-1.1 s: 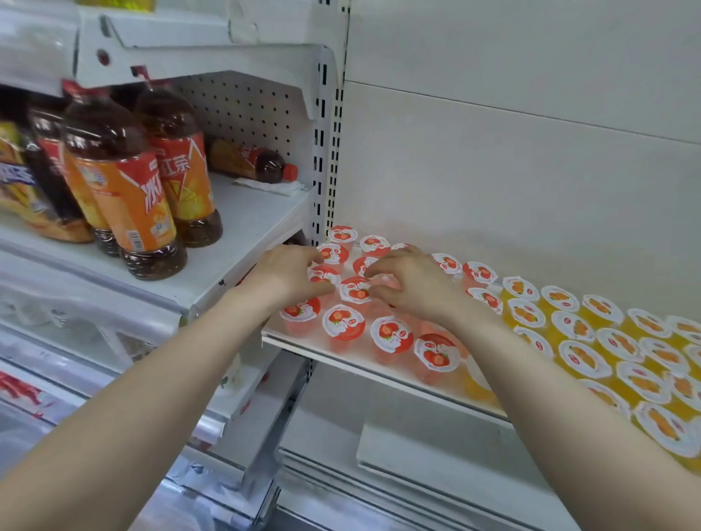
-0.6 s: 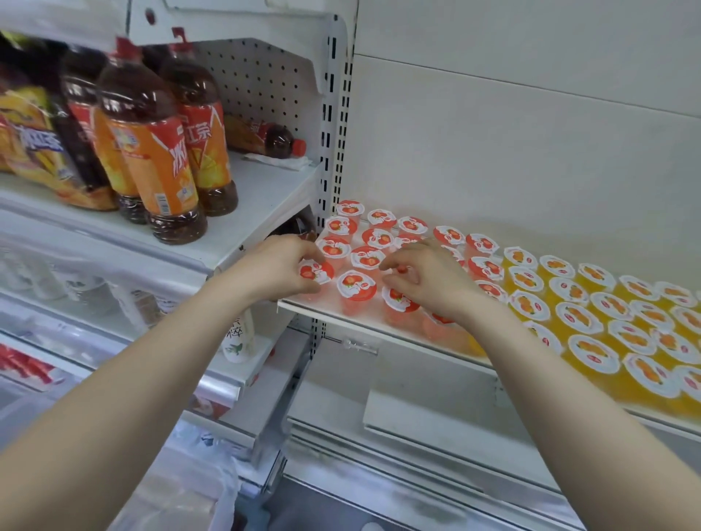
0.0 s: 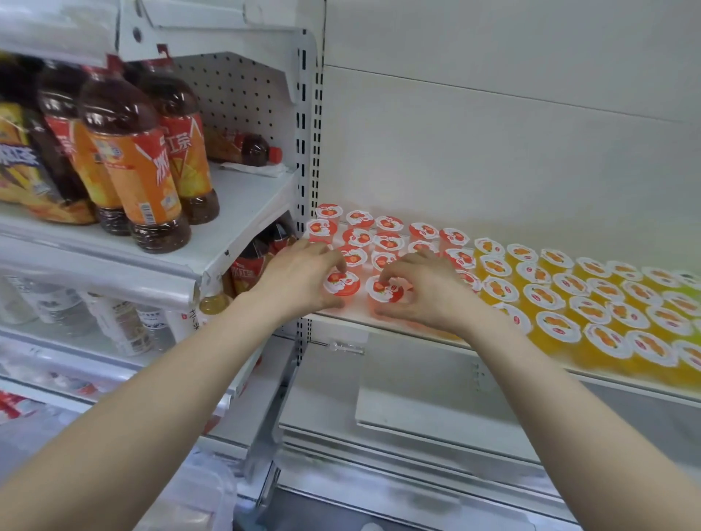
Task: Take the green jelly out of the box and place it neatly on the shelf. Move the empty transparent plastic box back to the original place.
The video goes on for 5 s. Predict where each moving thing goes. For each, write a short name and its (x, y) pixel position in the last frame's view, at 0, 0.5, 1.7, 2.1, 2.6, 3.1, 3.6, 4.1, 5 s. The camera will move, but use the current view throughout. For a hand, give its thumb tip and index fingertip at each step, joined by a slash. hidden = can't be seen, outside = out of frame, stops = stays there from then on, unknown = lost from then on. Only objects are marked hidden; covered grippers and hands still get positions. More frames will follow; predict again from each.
transparent plastic box with orange latches: (153, 506) (153, 506) outside outside outside hidden hidden hidden hidden
left hand: (347, 302)/(342, 271) (348, 305)/(340, 271) outside outside unknown
right hand: (375, 304)/(382, 287) (381, 306)/(384, 286) (165, 499)/(159, 449) (103, 510)/(115, 469) outside unknown

